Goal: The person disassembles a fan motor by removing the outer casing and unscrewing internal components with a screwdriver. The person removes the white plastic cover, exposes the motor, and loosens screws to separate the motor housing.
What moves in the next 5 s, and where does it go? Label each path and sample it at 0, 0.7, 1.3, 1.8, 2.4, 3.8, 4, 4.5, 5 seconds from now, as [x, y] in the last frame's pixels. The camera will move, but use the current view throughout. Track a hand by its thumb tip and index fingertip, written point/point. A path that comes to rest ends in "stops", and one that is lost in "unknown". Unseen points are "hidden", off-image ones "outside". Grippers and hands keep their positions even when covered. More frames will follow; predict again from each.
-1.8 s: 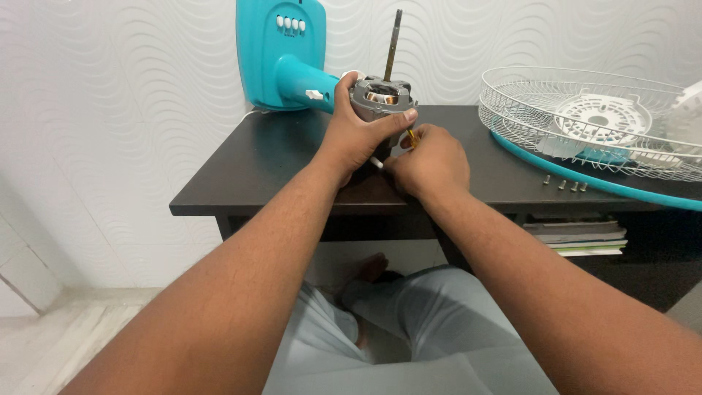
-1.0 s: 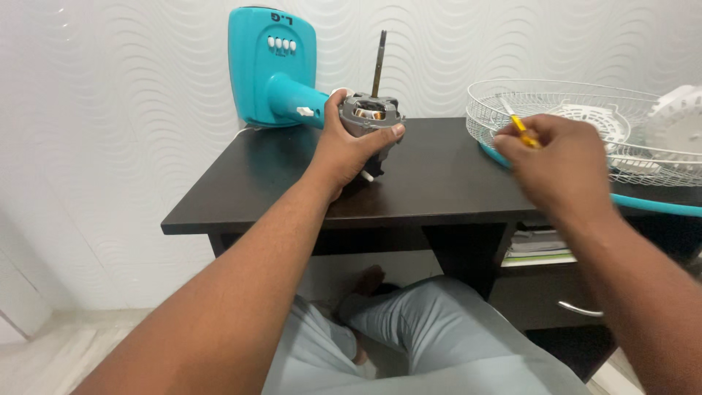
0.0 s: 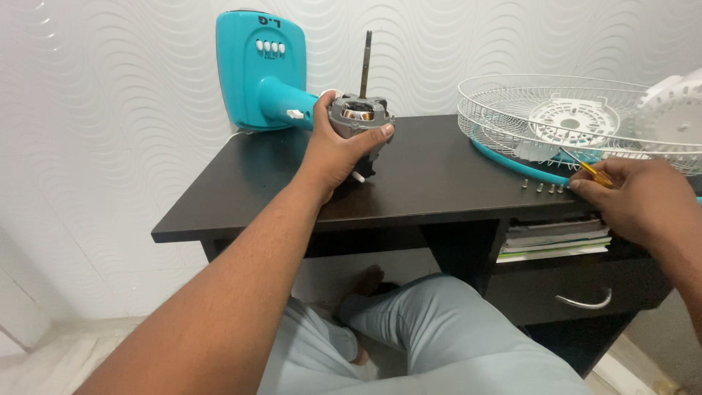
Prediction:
yellow-handled screwdriver: [590, 170] [605, 168] [610, 168] [594, 163] [578, 164] [612, 159] [602, 161] [607, 160] [563, 165]
right hand: [580, 188]/[592, 193] [591, 189]/[598, 190] [597, 192]/[603, 187] [575, 193]/[585, 178] [561, 192]/[567, 180] [588, 187]/[599, 177] [581, 190]/[592, 182] [585, 184]/[595, 171] [550, 195]/[563, 178]

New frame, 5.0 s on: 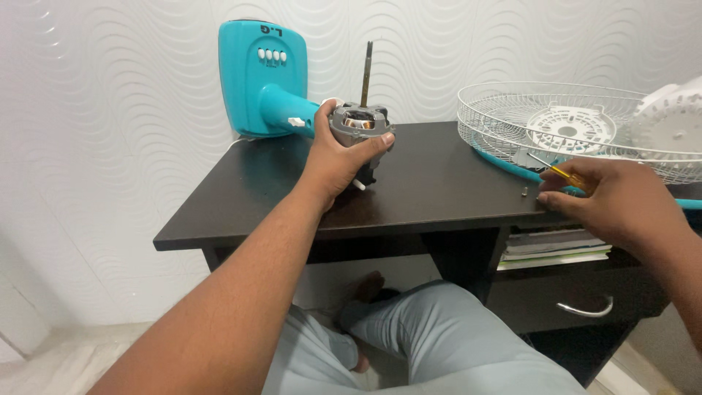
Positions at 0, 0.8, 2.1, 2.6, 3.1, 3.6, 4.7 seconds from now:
yellow-handled screwdriver: [560, 172] [555, 167] [560, 167] [589, 158] [563, 167] [558, 168] [650, 108]
right hand: [548, 202]/[561, 185] [544, 193]/[557, 171] [543, 195]/[558, 176] [573, 181]/[583, 170] [563, 185]/[568, 174] [558, 194]/[572, 167] [619, 128]/[620, 126]

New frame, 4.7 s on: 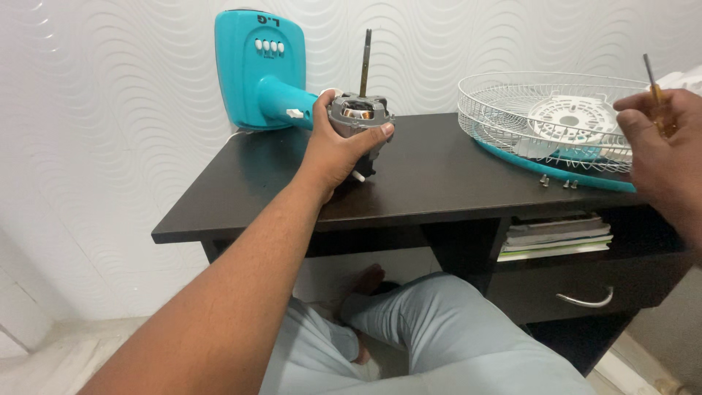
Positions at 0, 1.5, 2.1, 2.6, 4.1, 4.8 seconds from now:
yellow-handled screwdriver: [657, 94] [582, 154] [558, 155] [606, 132] [586, 160] [584, 163]
right hand: [625, 115]/[625, 113] [576, 172]/[580, 164] [567, 180]/[570, 155] [591, 165]/[600, 151] [566, 189]/[575, 182] [568, 182]/[568, 175]

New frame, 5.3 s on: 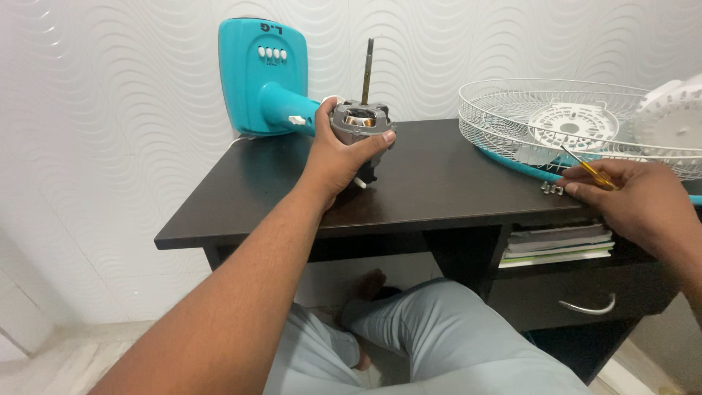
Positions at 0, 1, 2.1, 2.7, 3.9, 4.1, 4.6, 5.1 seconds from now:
yellow-handled screwdriver: [590, 170] [585, 169] [593, 176] [587, 172] [574, 151] [561, 159] [553, 166] [553, 172]
right hand: [573, 193]/[574, 186] [572, 196]/[571, 183] [587, 201]/[586, 188] [580, 195]/[581, 185] [570, 172]/[579, 152] [568, 173]/[571, 158] [563, 179]/[567, 165] [566, 180]/[566, 168]

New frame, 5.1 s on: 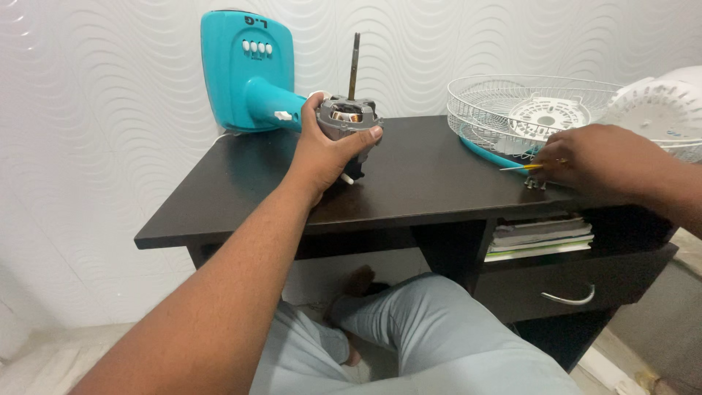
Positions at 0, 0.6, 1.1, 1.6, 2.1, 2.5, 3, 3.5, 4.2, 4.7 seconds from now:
grey fan motor on teal stand: [348, 122] [347, 124] [359, 130] [364, 130] [369, 142] [367, 127] [363, 126] stops
yellow-handled screwdriver: [535, 167] [490, 123] [422, 151] [570, 85] [517, 115] [481, 136] [442, 158] [362, 197] [368, 191] [370, 198]
left hand: [377, 135]/[317, 99] [375, 139]/[326, 98] [379, 149]/[342, 99] [354, 128]/[344, 100] [361, 125]/[349, 104] [359, 118]/[346, 96] [368, 123]/[343, 93] stops
right hand: [547, 175]/[547, 163] [491, 144]/[479, 151] [423, 161]/[410, 164] [546, 75]/[542, 88] [636, 12]/[623, 27] [626, 45]/[596, 67] [469, 170]/[446, 183] [372, 202]/[372, 211] [378, 198]/[378, 201] [381, 193]/[373, 205]

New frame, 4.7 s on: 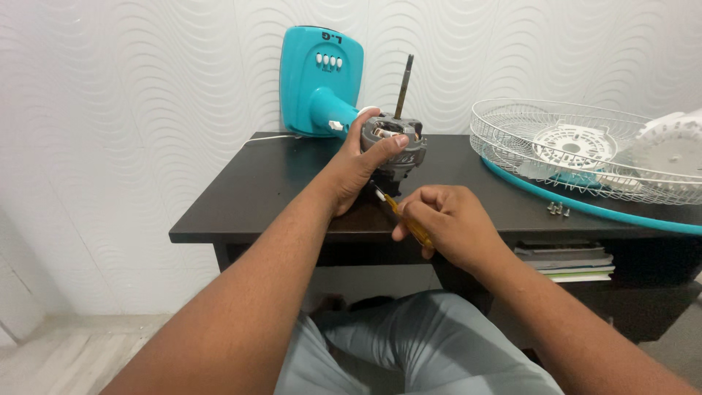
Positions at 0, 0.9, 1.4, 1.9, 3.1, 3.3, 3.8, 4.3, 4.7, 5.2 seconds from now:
yellow-handled screwdriver: [397, 210] [398, 197] [383, 193] [392, 204] [391, 203] [404, 210] [395, 200] [389, 200] [395, 196] [394, 197]
right hand: [409, 206]/[399, 216] [397, 180]/[403, 191] [380, 196]/[394, 206] [381, 184]/[391, 190] [387, 210]/[390, 193] [391, 205]/[390, 197] [404, 203]/[390, 197] [406, 203]/[391, 192] stops

